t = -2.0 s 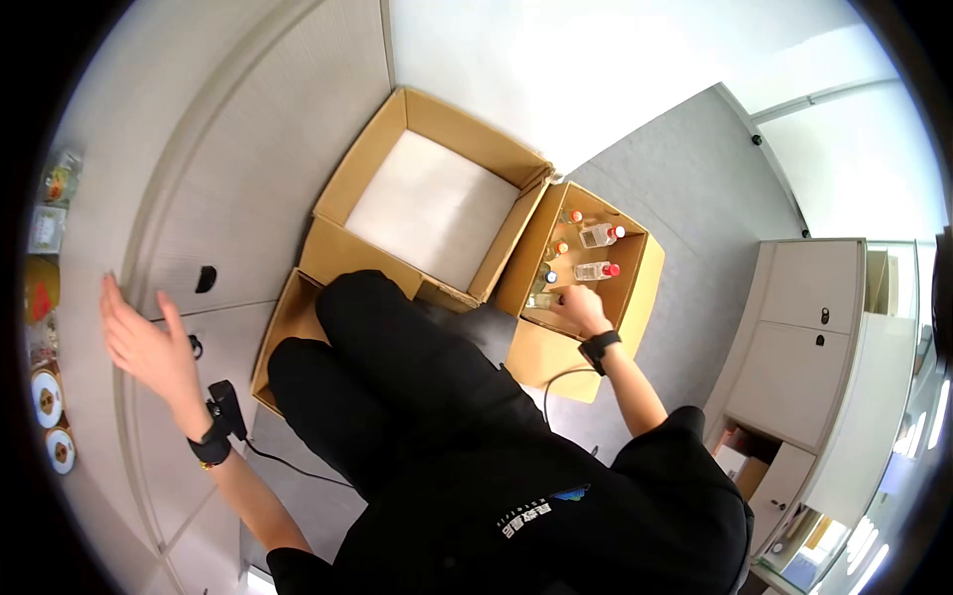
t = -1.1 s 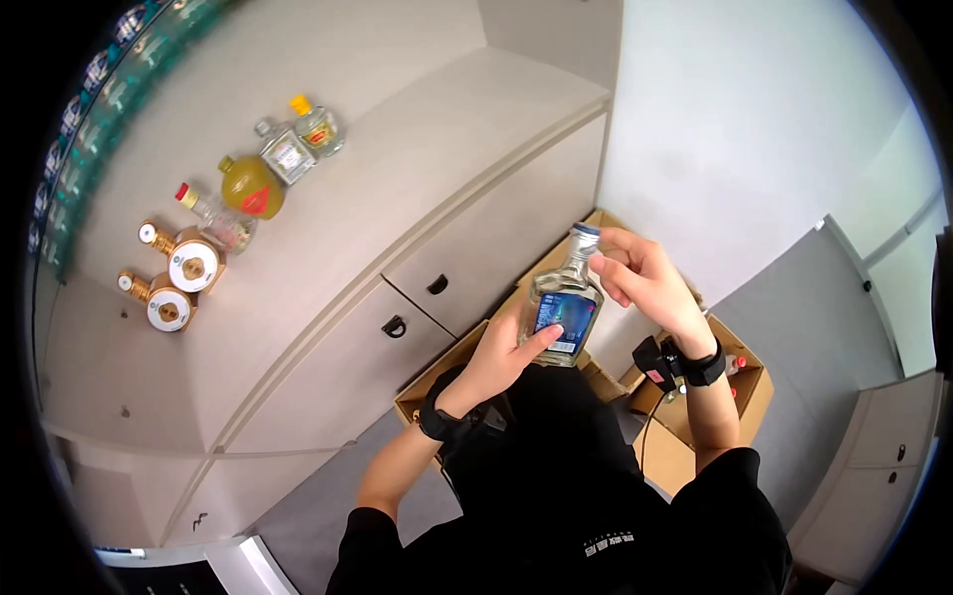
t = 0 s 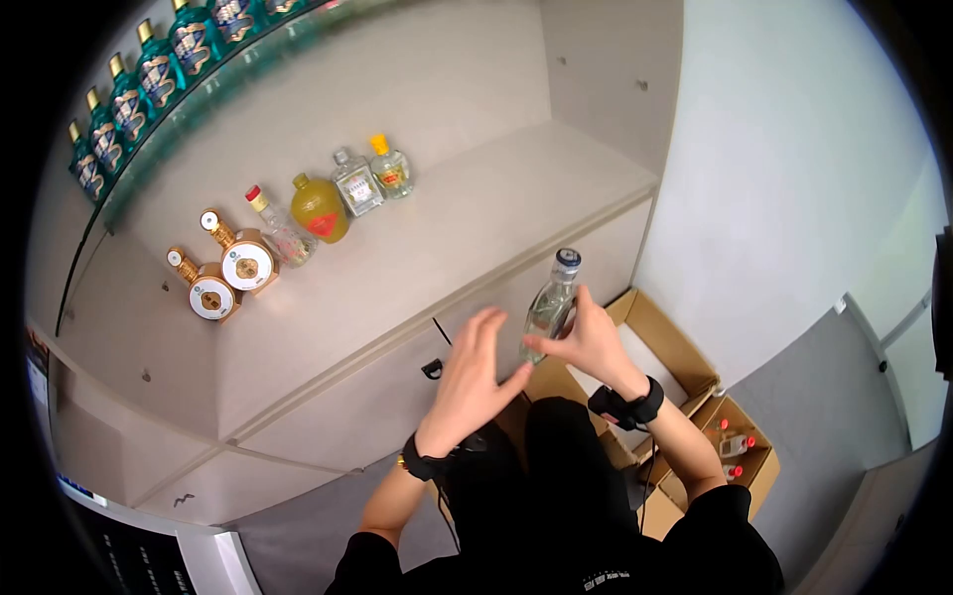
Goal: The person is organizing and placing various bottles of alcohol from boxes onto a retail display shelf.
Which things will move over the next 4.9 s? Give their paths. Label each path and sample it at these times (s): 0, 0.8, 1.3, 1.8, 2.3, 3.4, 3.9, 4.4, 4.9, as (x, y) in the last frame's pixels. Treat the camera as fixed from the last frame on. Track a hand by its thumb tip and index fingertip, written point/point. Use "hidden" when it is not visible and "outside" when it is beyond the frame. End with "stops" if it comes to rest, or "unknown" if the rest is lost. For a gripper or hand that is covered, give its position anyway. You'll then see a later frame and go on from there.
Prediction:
clear flask bottle with blue label: (549, 309) (481, 198) (474, 193) (463, 194) (447, 167) (420, 151) stops
left hand: (525, 361)/(501, 311) (438, 321)/(412, 283) (434, 321)/(409, 285) (431, 322)/(407, 285) (432, 321)/(407, 285) (437, 317)/(415, 284) (432, 316)/(408, 279) (433, 312)/(419, 282) (438, 312)/(425, 280)
right hand: (527, 339)/(570, 306) (463, 232)/(508, 194) (475, 222)/(503, 181) (461, 199)/(471, 164) (450, 164)/(450, 144) (429, 142)/(434, 133) (571, 200)/(588, 200) (714, 479)/(719, 480) (681, 462)/(683, 455)

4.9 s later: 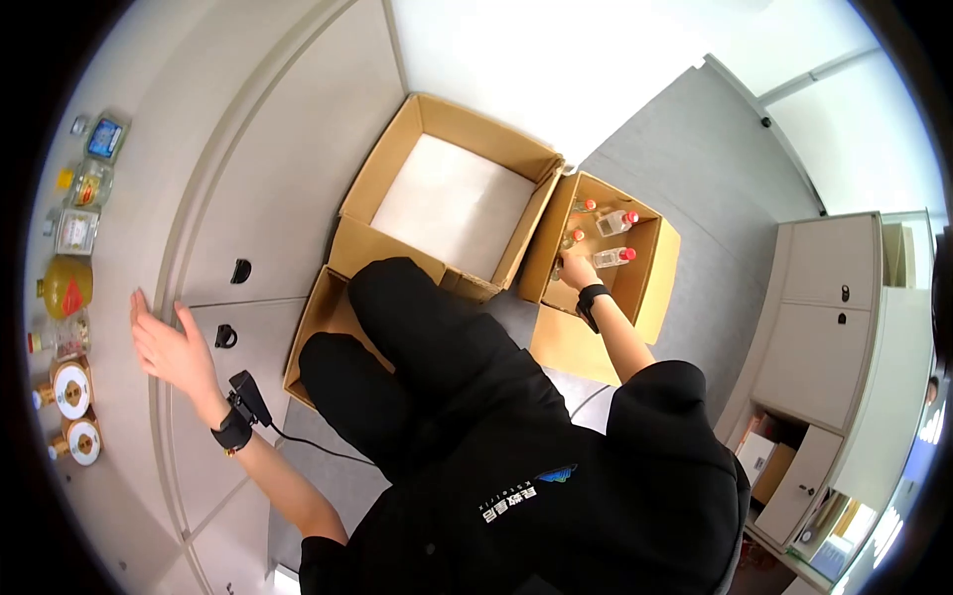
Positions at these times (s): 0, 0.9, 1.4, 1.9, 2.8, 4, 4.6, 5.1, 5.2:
clear flask bottle with blue label: (557, 269) (506, 240) (361, 299) (350, 299) (226, 143) (140, 119) (133, 100) (126, 93) (126, 92)
left hand: (170, 300)/(137, 285) (370, 291)/(325, 224) (368, 300)/(353, 270) (321, 285)/(336, 274) (161, 325)/(124, 320) (162, 330)/(125, 324) (163, 327)/(126, 322) stops
right hand: (559, 264)/(558, 254) (537, 210)/(536, 213) (402, 268)/(401, 245) (361, 322)/(375, 295) (239, 164)/(258, 120) (131, 147)/(148, 83) (123, 115)/(133, 73) (116, 108)/(125, 74) (117, 106)/(125, 74)

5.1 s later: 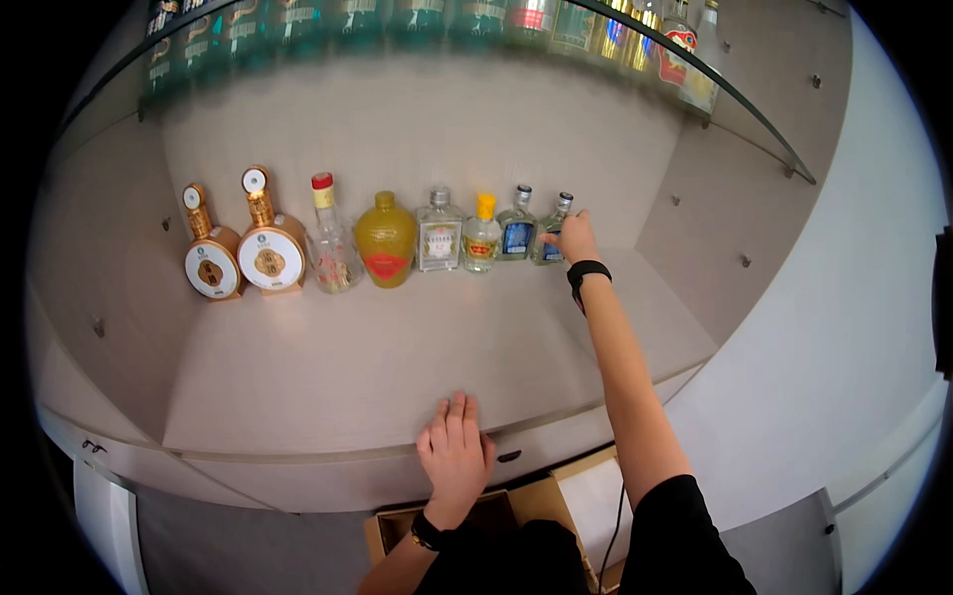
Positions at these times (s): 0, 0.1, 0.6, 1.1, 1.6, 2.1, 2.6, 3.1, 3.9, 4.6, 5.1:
small red-capped bottle with orange label: (697, 578) (697, 578) (697, 578) (697, 578) (697, 578) (677, 578) (675, 590) (743, 551) (651, 545) (664, 544) (709, 490)
left hand: (478, 434)/(468, 396) (478, 434)/(468, 397) (477, 434)/(470, 398) (481, 436)/(473, 399) (482, 423)/(476, 394) (471, 420)/(466, 393) (480, 425)/(478, 392) (637, 535)/(644, 496) (596, 525)/(594, 531) (602, 533)/(600, 527) (510, 434)/(503, 398)
right hand: (541, 234)/(564, 221) (539, 232)/(561, 220) (539, 244)/(575, 213) (661, 412)/(666, 375) (660, 592)/(667, 587) (652, 581)/(654, 576) (664, 587)/(661, 590) (707, 547)/(699, 544) (622, 553)/(622, 534) (590, 558)/(621, 525) (635, 496)/(668, 456)

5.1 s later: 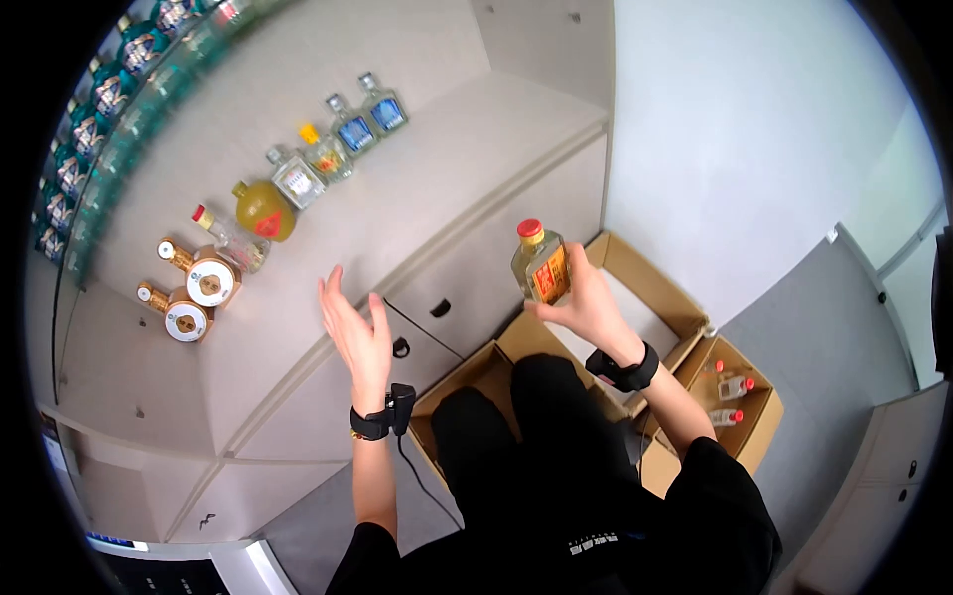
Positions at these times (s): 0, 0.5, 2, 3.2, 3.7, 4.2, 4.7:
small red-capped bottle with orange label: (542, 268) (448, 134) (440, 105) (415, 93) stops
right hand: (531, 301)/(557, 244) (441, 161)/(463, 117) (433, 133)/(457, 96) (425, 110)/(432, 86) (490, 117)/(483, 102) (675, 354)/(677, 344) (727, 384)/(738, 369)

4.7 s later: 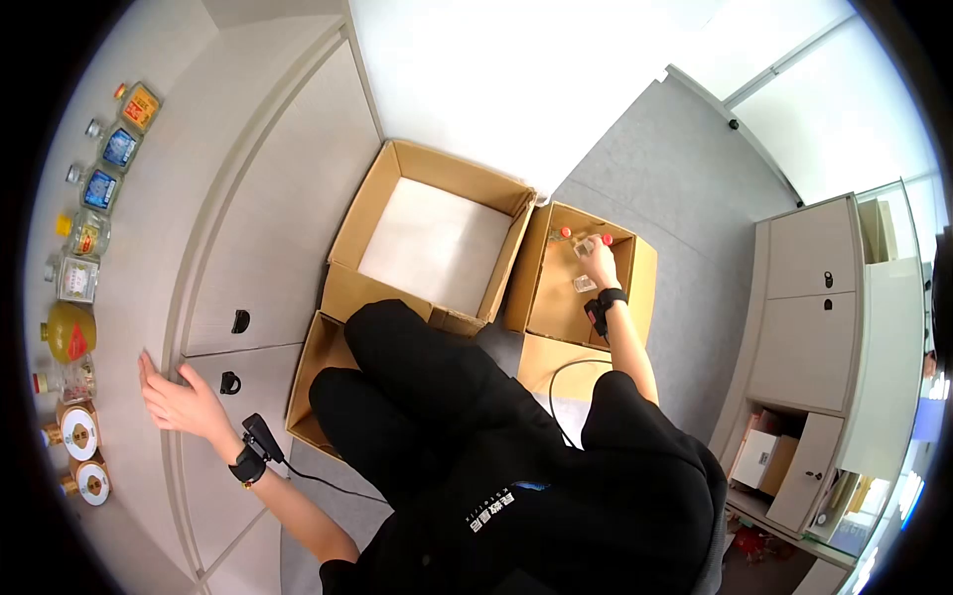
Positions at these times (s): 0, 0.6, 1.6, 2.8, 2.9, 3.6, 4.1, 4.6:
small red-capped bottle with orange label: (560, 234) (555, 248) (433, 281) (357, 283) (359, 290) (196, 88) stops
left hand: (171, 362)/(142, 348) (174, 365)/(141, 346) (440, 313)/(409, 260) (376, 330)/(348, 281) (383, 337)/(347, 285) (146, 341)/(129, 332) stops
right hand: (582, 249)/(589, 230) (552, 245)/(562, 239) (448, 235)/(446, 241) (358, 337)/(362, 270) (355, 333)/(361, 270) (192, 143)/(221, 77) (196, 117)/(219, 56) (192, 107)/(224, 21)

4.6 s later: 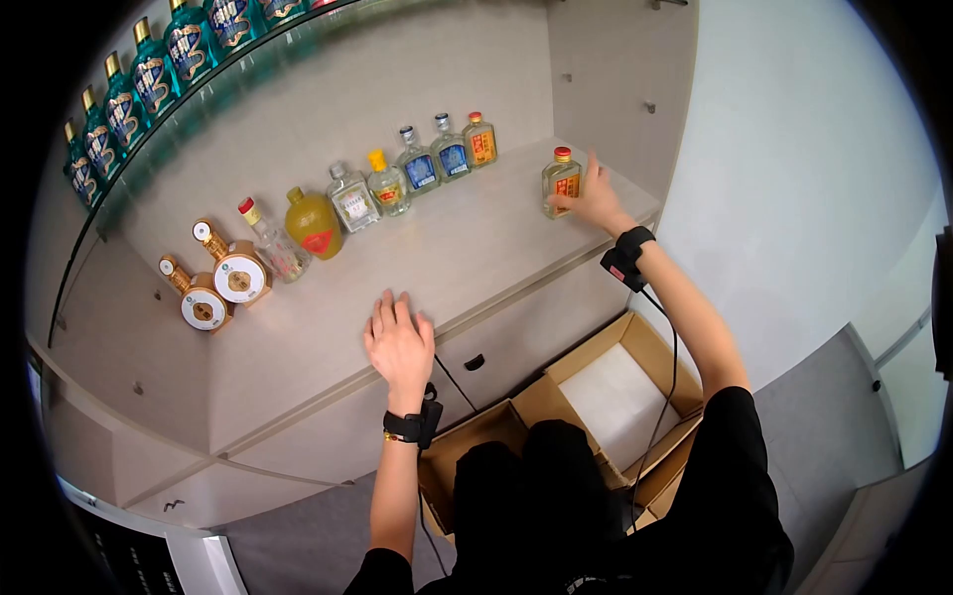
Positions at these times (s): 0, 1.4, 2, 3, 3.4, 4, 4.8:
small red-capped bottle with orange label: (561, 183) (521, 150) (512, 135) stops
right hand: (552, 198)/(596, 152) (522, 133)/(517, 116) (513, 119)/(505, 102) (507, 125)/(516, 97) (573, 164)/(571, 158) (662, 462)/(663, 456) (738, 459)/(752, 451)

